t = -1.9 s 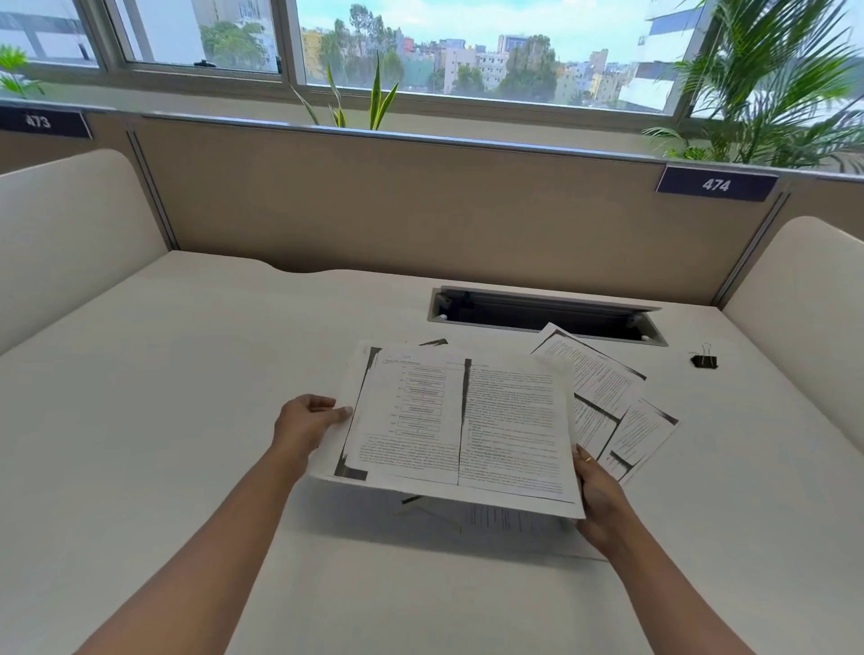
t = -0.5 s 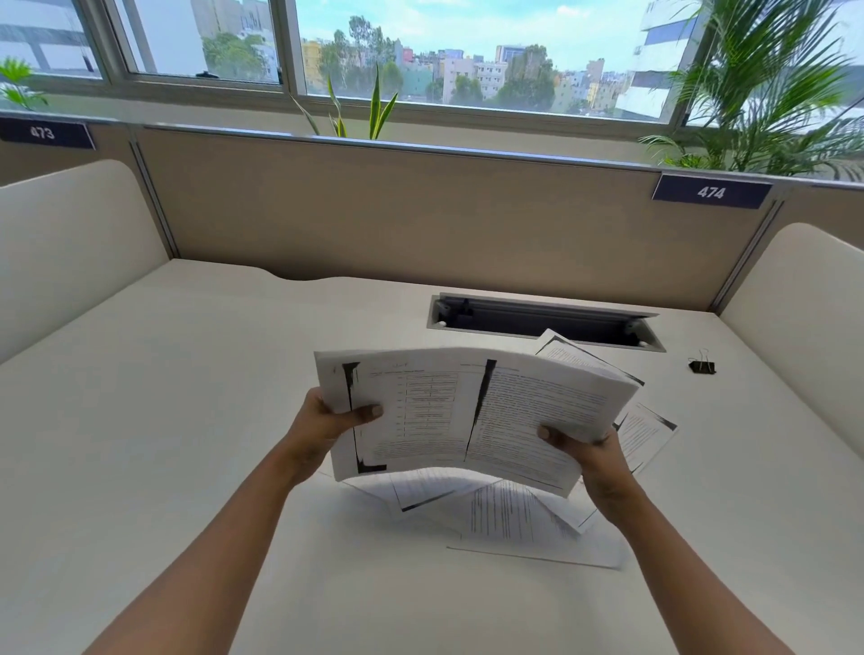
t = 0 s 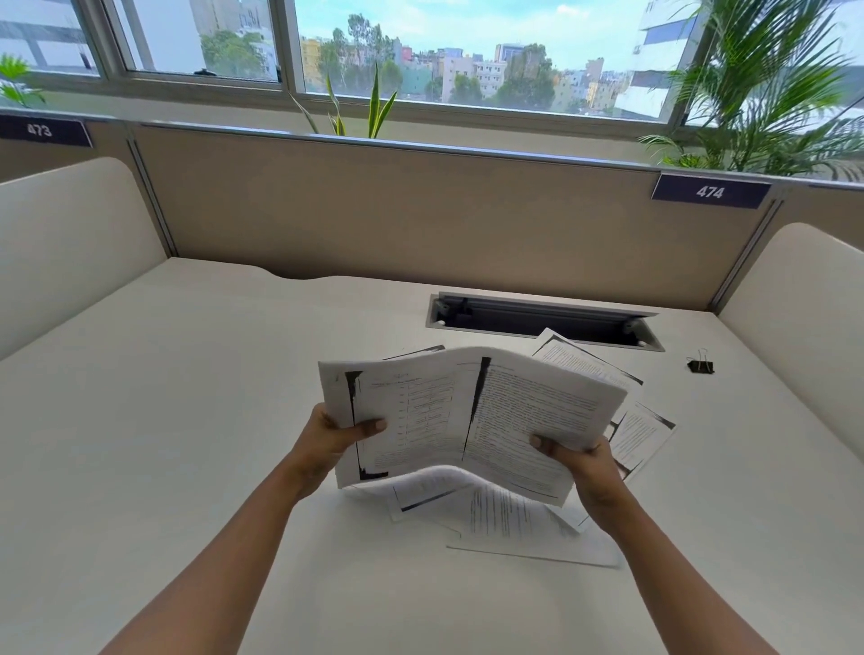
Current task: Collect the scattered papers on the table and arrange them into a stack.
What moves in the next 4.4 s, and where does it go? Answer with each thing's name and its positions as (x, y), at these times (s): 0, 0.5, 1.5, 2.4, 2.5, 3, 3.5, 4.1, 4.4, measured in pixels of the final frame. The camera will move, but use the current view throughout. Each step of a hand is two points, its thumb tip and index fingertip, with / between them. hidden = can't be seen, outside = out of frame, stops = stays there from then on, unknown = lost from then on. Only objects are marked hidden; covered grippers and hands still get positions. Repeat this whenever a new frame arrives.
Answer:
stack of printed papers: (471, 412) (474, 430) (407, 442) (408, 446) (405, 445) (398, 444) (389, 441) (374, 445) (377, 446)
printed text sheet: (578, 357) (578, 357) (578, 357) (568, 395) (571, 395) (561, 394) (560, 395) (562, 396) (556, 385)
left hand: (391, 433)/(390, 397) (391, 455)/(386, 415) (332, 450)/(326, 447) (333, 459)/(325, 459) (331, 459)/(325, 459) (323, 462)/(315, 461) (314, 460)/(308, 461) (301, 469)/(291, 474) (305, 469)/(293, 473)
right hand: (534, 450)/(536, 414) (534, 456)/(534, 428) (532, 475)/(547, 447) (564, 463)/(562, 458) (566, 462)/(566, 464) (575, 465)/(560, 456) (588, 503)/(574, 481) (588, 461)/(578, 442) (587, 449)/(571, 426)

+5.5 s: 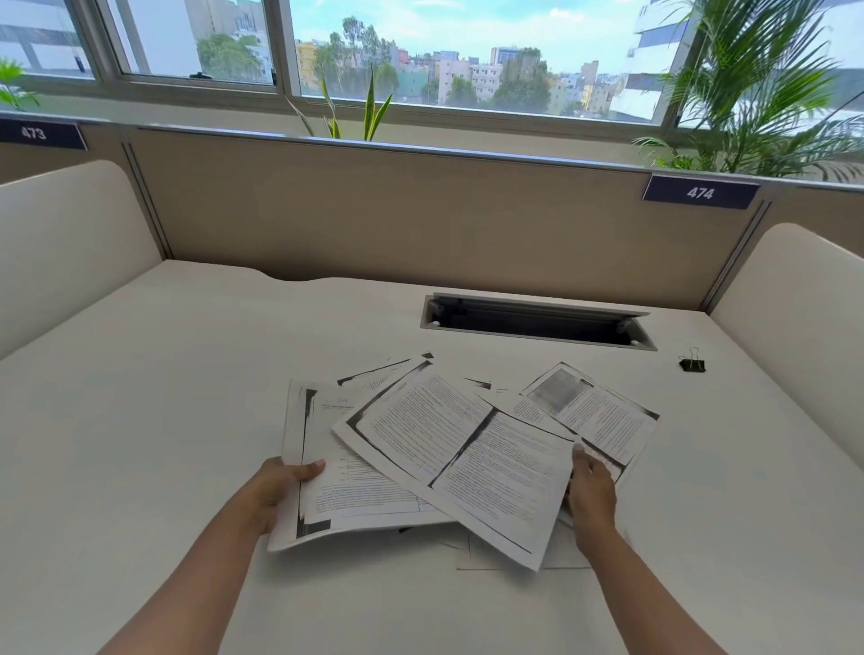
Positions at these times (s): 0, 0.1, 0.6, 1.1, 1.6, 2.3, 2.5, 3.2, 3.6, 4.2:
stack of printed papers: (371, 486) (367, 483) (363, 510) (435, 473) (430, 481) (415, 481) (408, 479) (457, 460) (491, 435) (492, 436)
printed text sheet: (462, 448) (458, 442) (477, 451) (446, 470) (436, 481) (416, 481) (410, 479) (457, 460) hidden hidden
printed text sheet: (407, 379) (407, 379) (407, 379) (407, 379) (407, 379) (407, 379) (407, 379) (407, 379) (414, 481) (360, 440)
left hand: (327, 469)/(321, 471) (329, 465)/(324, 467) (333, 467)/(333, 468) (347, 444)/(359, 454) (346, 462)/(356, 461) (328, 473)/(331, 466) (322, 473)/(324, 467) (360, 432)/(377, 438) (374, 434)/(395, 458) (403, 484)/(406, 481)
right hand: (572, 448)/(569, 454) (545, 456)/(565, 451) (574, 468)/(571, 439) (542, 454)/(533, 430) (531, 453)/(526, 429) (511, 475)/(528, 443) (509, 473)/(530, 442) (538, 450)/(533, 443) (569, 457)/(566, 451) (574, 460)/(574, 454)

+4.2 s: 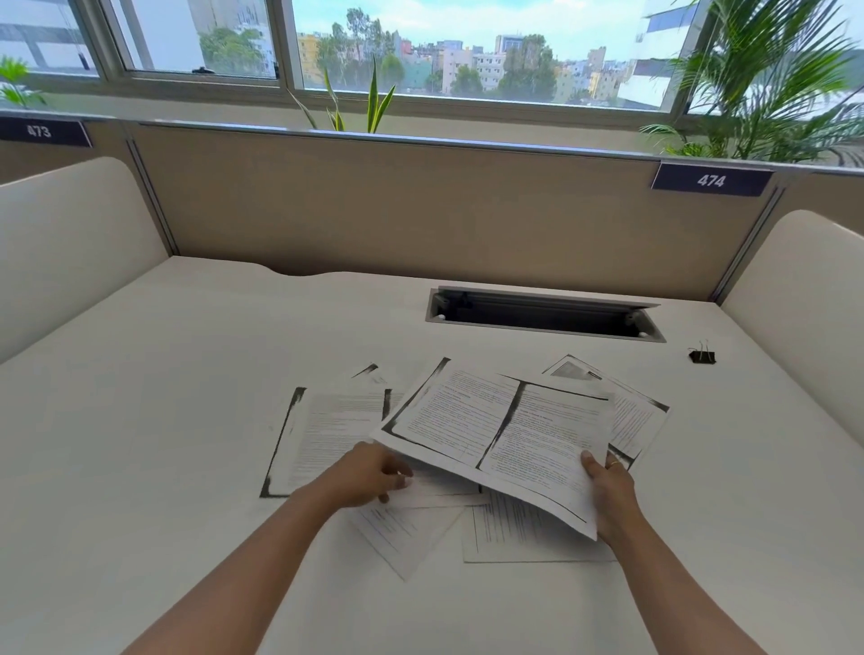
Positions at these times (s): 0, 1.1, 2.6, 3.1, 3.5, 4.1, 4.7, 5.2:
stack of printed papers: (498, 429) (489, 440) (473, 429) (459, 416) (471, 413) (469, 415) (471, 405) (493, 419)
printed text sheet: (365, 435) (361, 469) (334, 437) hidden hidden hidden hidden hidden
printed text sheet: (402, 529) (402, 529) (402, 529) (402, 529) (402, 529) (402, 529) (402, 529) (379, 490)
left hand: (409, 477)/(411, 474) (324, 476)/(261, 442) (345, 411)/(358, 412) (364, 407)/(375, 394) (388, 429)/(388, 395) (386, 426)/(389, 392) (371, 405)/(382, 408) (339, 461)/(295, 418)
right hand: (581, 454)/(581, 447) (573, 456)/(573, 448) (556, 432)/(543, 425) (555, 417)/(552, 400) (560, 445)/(555, 421) (535, 437)/(539, 414) (545, 432)/(537, 421) (556, 453)/(551, 444)

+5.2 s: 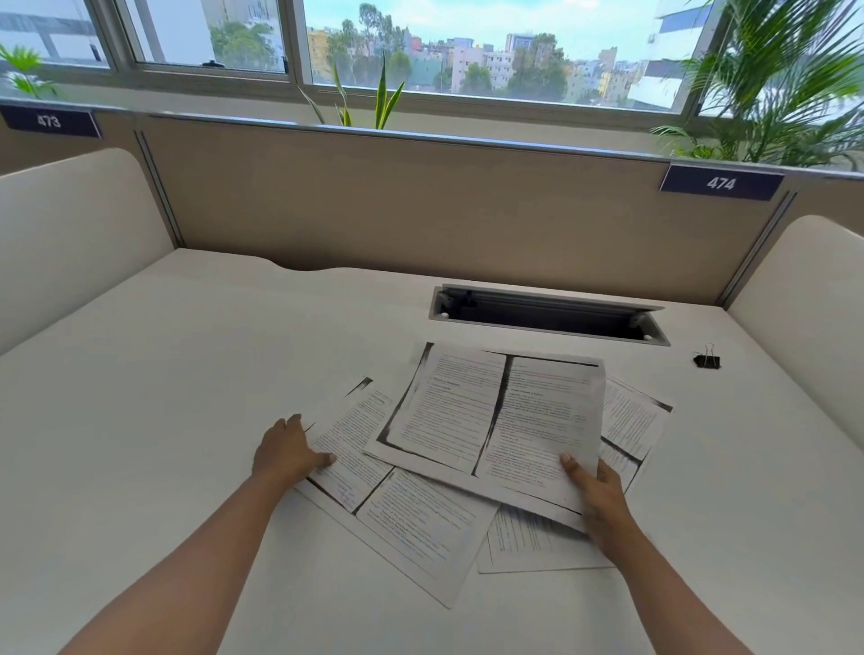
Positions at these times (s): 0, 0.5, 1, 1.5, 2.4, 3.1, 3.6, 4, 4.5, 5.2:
stack of printed papers: (494, 419) (489, 424) (489, 426) (488, 426) (475, 426) (461, 416) (450, 451) (433, 466) (419, 454) (403, 448)
printed text sheet: (378, 486) (379, 492) (382, 498) (389, 501) (334, 404) (320, 446) hidden hidden hidden hidden
printed sheet with gray box and diagram: (628, 429) (628, 429) (628, 429) (628, 429) (628, 429) (628, 429) (628, 429) (628, 429) (628, 429) (583, 433)
left hand: (339, 456)/(296, 413) (337, 467)/(296, 411) (336, 474)/(292, 429) (328, 456)/(300, 444) (324, 421)/(335, 424) (336, 417)/(356, 421) (348, 427)/(361, 452) (347, 470)/(352, 470) (338, 461)/(340, 454) (323, 464)/(324, 457)
right hand: (557, 454)/(552, 445) (551, 450)/(549, 448) (552, 455)/(550, 449) (552, 460)/(549, 452) (548, 454)/(537, 449) (536, 431)/(531, 428) (522, 458)/(523, 450) (504, 455)/(506, 448) (534, 461)/(536, 449) (525, 468)/(554, 439)

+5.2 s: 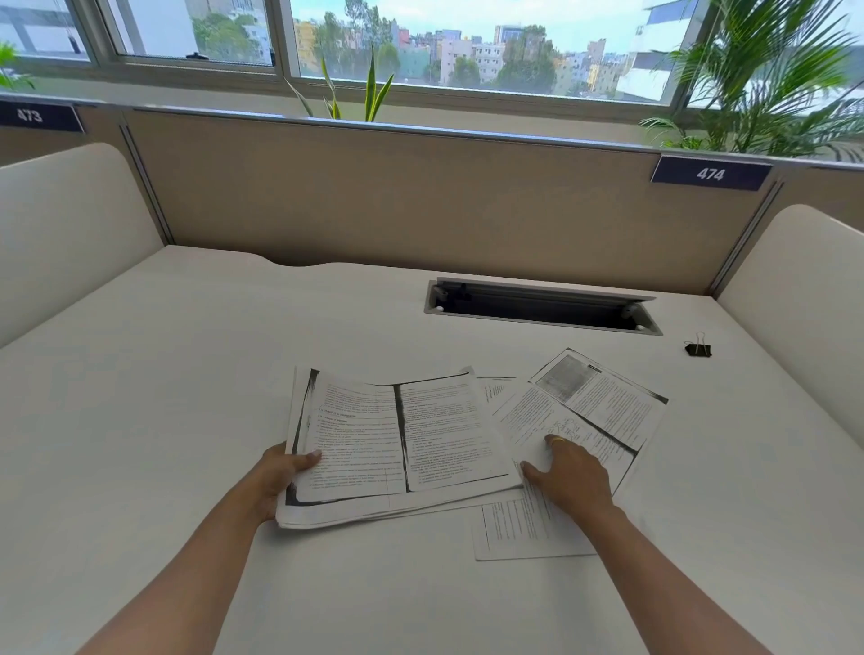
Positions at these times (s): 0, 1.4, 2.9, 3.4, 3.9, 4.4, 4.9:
stack of printed papers: (402, 440) (349, 476) (417, 459) stops
printed sheet with gray box and diagram: (583, 419) (409, 436) (426, 465) (410, 462) stops
printed sheet with dark table: (527, 521) (527, 521) (527, 521) (527, 521) (527, 521) (527, 521) (540, 454)
left hand: (323, 459)/(323, 451) (326, 461)/(324, 455) (315, 439)/(324, 447) (328, 441)/(335, 446) (332, 456)/(334, 450) stops
right hand: (523, 457)/(550, 428) (499, 459)/(486, 443) (531, 445)/(526, 406) (512, 448)/(512, 413) (519, 443)/(509, 416) (540, 452)/(584, 434) (540, 453)/(591, 429)

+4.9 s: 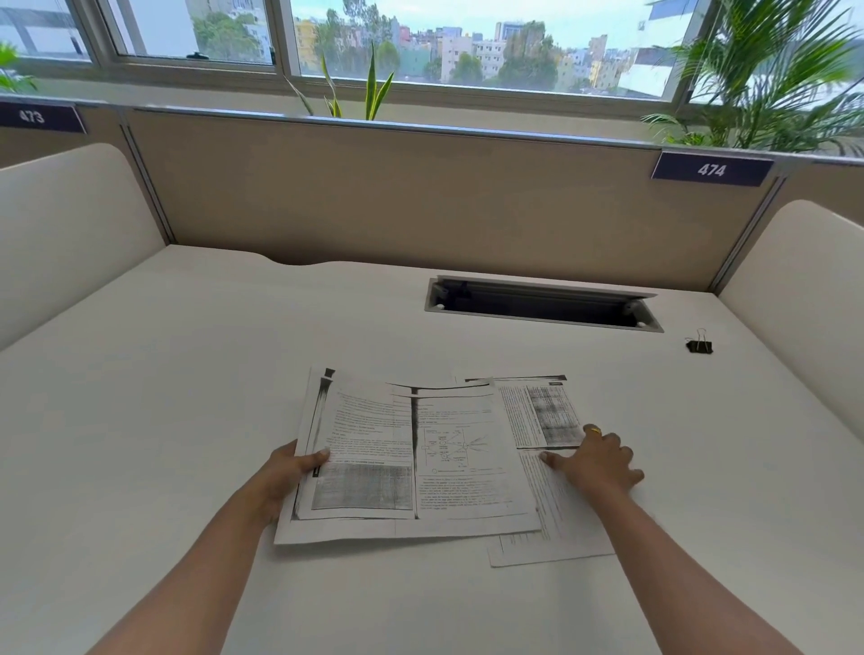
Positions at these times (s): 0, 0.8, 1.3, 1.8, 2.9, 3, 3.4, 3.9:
stack of printed papers: (413, 456) (413, 456) (412, 455) (412, 454) (349, 467) (353, 466) (346, 494) (426, 474)
printed sheet with dark table: (537, 450) (543, 450) (555, 430) (566, 314) (448, 393) (455, 413) (488, 470) (461, 469)
right hand: (540, 450)/(591, 426) (537, 461)/(607, 437) (596, 413)/(606, 414) (611, 319)/(611, 323) (513, 384)/(501, 380) (516, 375)/(506, 381) (521, 398)/(504, 395) (473, 383)/(457, 372)

